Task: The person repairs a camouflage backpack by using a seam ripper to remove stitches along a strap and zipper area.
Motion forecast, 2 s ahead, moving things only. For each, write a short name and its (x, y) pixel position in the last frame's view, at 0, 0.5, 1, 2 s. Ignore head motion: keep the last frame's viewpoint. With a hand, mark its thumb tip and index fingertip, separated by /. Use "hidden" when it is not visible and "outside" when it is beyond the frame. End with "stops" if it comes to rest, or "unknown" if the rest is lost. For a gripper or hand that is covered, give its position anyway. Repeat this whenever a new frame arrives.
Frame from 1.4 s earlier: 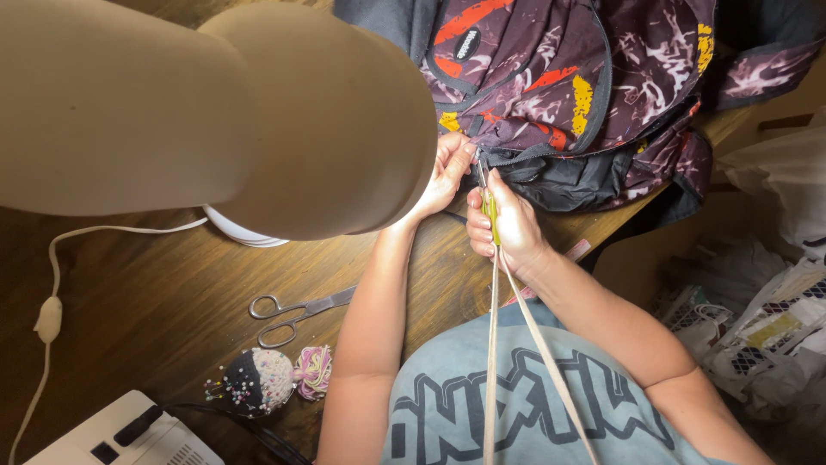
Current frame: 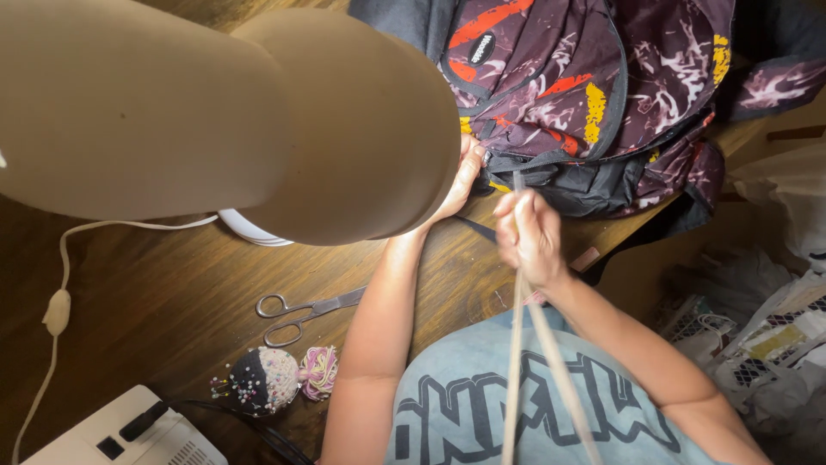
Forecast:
small pliers with yellow-green handles: (520, 196) (563, 154) (579, 182) (575, 198)
left hand: (477, 145)/(476, 166) (470, 144)/(471, 165) (479, 153)/(478, 172) (508, 186)/(505, 175)
right hand: (530, 195)/(499, 212) (530, 161)/(534, 166) (544, 181)/(541, 183) (554, 193)/(564, 198)

